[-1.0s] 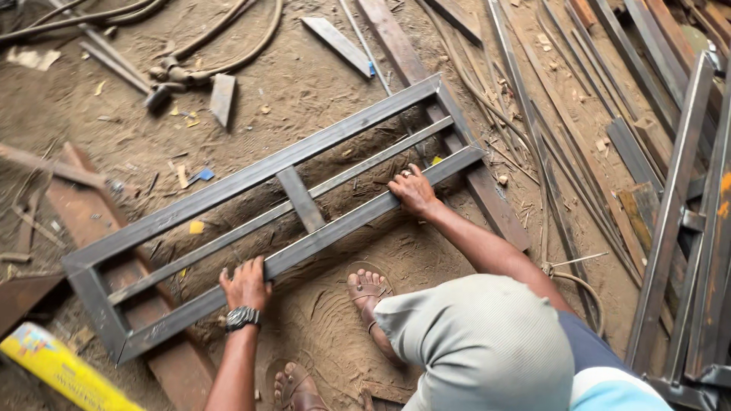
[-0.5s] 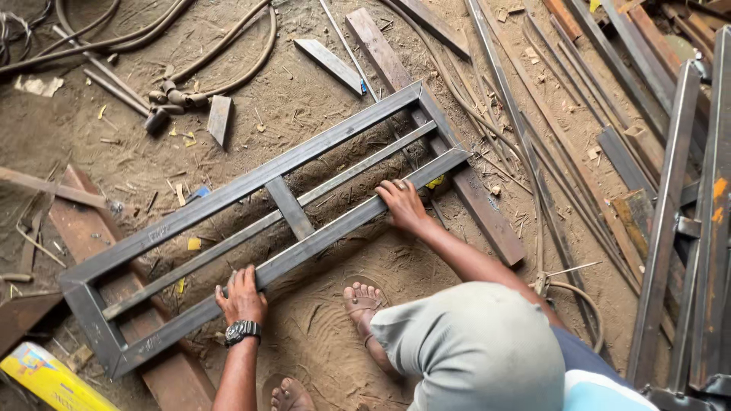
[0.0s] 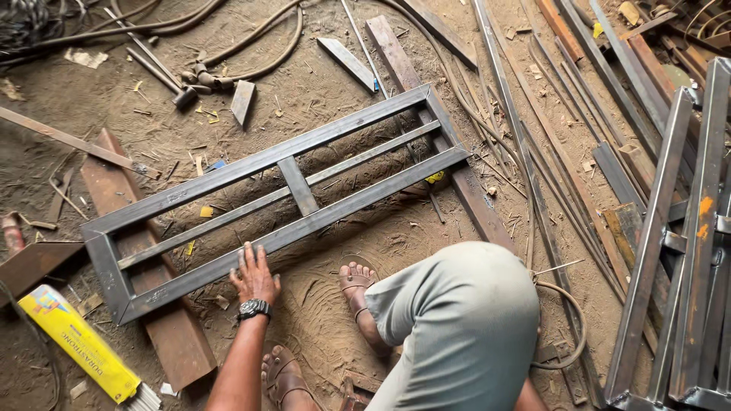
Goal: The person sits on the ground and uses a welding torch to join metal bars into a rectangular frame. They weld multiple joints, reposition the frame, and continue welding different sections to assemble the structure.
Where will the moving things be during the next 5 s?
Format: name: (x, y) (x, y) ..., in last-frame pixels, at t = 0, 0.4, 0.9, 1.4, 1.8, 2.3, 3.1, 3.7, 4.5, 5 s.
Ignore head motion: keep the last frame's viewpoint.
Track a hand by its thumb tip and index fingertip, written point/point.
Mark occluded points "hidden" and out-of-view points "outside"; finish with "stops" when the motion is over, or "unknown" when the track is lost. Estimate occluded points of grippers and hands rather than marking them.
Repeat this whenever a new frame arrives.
welding electrode holder with cable: hidden hidden (588, 241) (398, 38) (127, 200) (110, 214) (121, 222) (101, 226) (110, 221) (112, 222)
small bunch of welding rods: hidden hidden hidden hidden hidden hidden hidden outside (187, 407) outside
left hand: (279, 276)/(259, 243) (262, 265)/(246, 241) (217, 234)/(194, 211) (217, 252)/(193, 237) (168, 319)/(159, 312) (175, 398)/(172, 396) (144, 405)/(155, 401) outside outside/(216, 407) outside
right hand: (465, 323)/(483, 301) (487, 317)/(505, 299) (565, 268)/(581, 242) (408, 130)/(394, 80) (163, 208)/(124, 174) (110, 245)/(106, 183) (143, 257)/(130, 205) (118, 263)/(120, 206) (119, 256)/(125, 204) (125, 260)/(129, 212)

